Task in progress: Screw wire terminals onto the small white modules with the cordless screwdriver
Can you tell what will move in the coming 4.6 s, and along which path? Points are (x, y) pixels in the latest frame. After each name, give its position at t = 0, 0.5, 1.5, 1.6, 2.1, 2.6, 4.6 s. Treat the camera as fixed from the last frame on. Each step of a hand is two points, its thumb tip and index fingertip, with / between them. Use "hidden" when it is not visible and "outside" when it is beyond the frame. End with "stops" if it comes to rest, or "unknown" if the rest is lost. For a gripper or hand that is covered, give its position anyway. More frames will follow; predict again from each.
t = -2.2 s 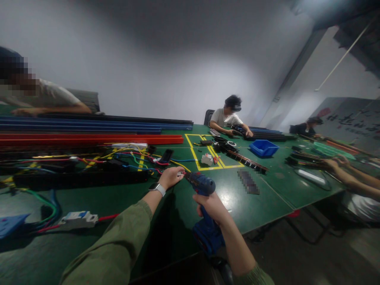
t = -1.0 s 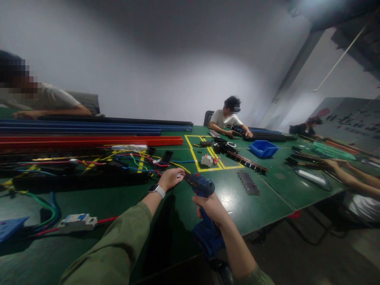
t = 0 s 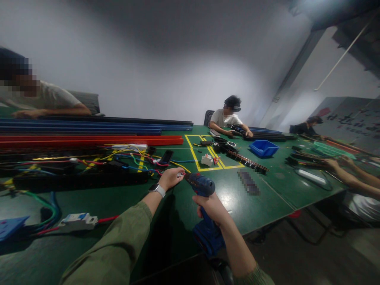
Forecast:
blue cordless screwdriver: (207, 211) (207, 210) (207, 215) (209, 219) (222, 185) (225, 180) (223, 180)
right hand: (194, 197)/(195, 190) (195, 197)/(195, 191) (195, 198)/(197, 194) (197, 199)/(199, 197) (216, 177)/(216, 174) (218, 177)/(220, 172) (173, 182)/(180, 168)

